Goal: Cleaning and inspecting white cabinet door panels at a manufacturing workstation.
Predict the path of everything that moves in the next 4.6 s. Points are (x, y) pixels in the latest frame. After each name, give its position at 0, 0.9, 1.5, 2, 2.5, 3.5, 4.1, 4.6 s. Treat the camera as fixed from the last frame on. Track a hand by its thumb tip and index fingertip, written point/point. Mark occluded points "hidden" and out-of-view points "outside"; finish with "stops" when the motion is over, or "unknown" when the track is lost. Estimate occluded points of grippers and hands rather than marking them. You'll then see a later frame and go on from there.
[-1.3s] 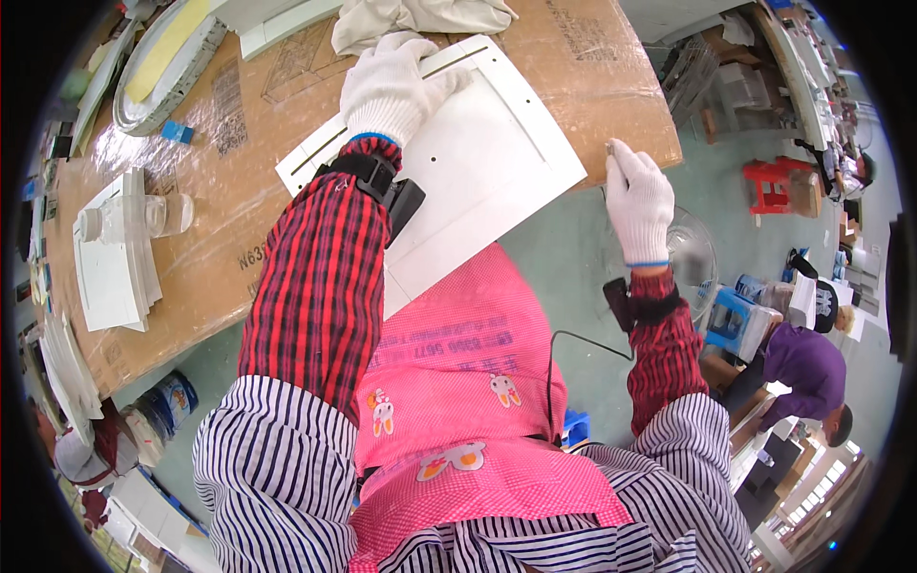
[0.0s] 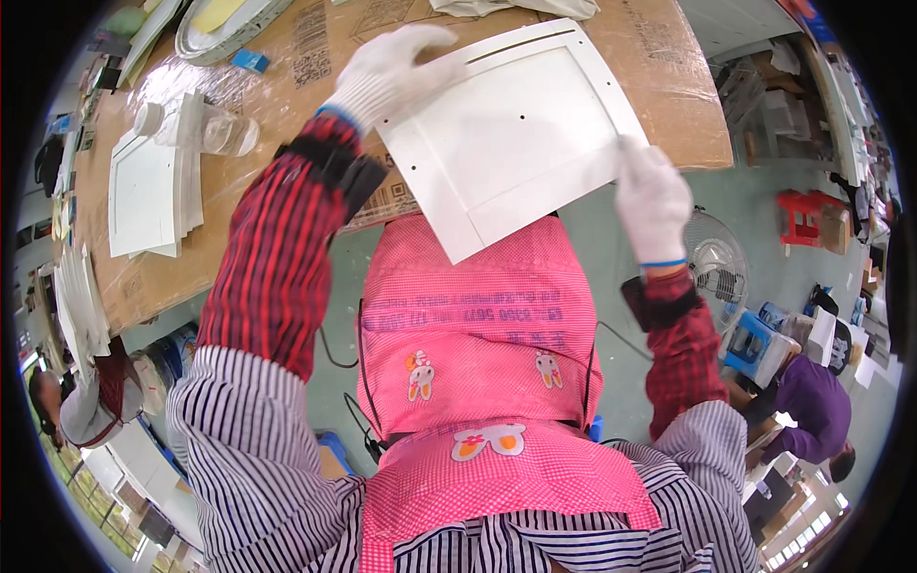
white cabinet door panel: (519, 129) (508, 127) (504, 129) (447, 114) (456, 131) (458, 133) (454, 135) (461, 142)
left hand: (461, 66)/(446, 40) (441, 208)/(416, 143) (435, 203)/(448, 156) (328, 145)/(321, 141) (367, 244)/(387, 252) (342, 221)/(418, 198) (367, 228)/(442, 203) (401, 225)/(442, 212)
right hand: (631, 167)/(623, 150) (607, 149)/(602, 134) (673, 155)/(673, 137) (666, 210)/(667, 195) (578, 134)/(575, 117) (550, 171)/(538, 139) (469, 258)/(450, 237) (598, 182)/(601, 166)

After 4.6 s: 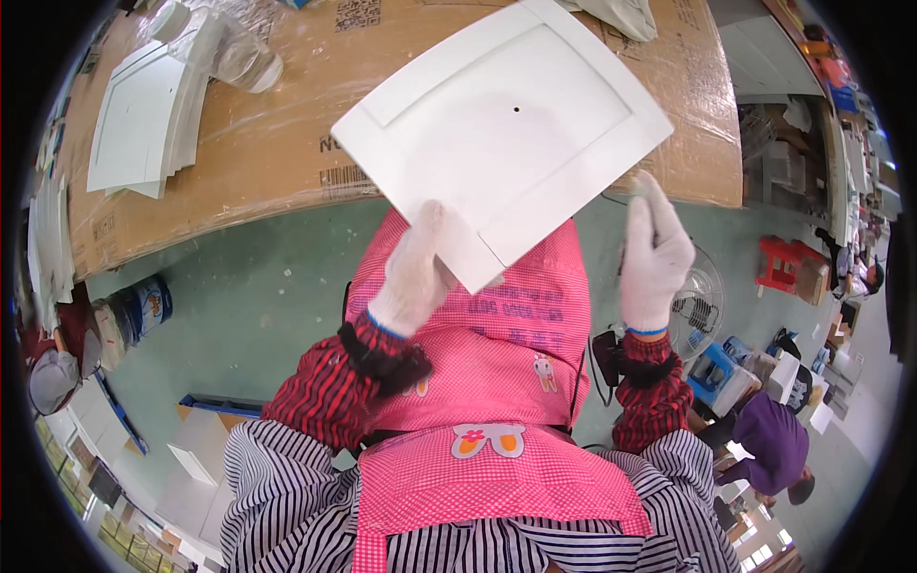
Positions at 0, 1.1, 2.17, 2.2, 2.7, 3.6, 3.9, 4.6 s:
white cabinet door panel: (509, 126) (453, 121) stops
left hand: (429, 198)/(468, 193) (355, 185)/(407, 174) (366, 182)/(397, 167) stops
right hand: (636, 200)/(640, 185) (572, 215)/(589, 182) (572, 220)/(583, 187) (572, 219)/(583, 187) (571, 219)/(580, 189) (573, 220)/(581, 190) (571, 222)/(580, 191) (580, 216)/(589, 183)

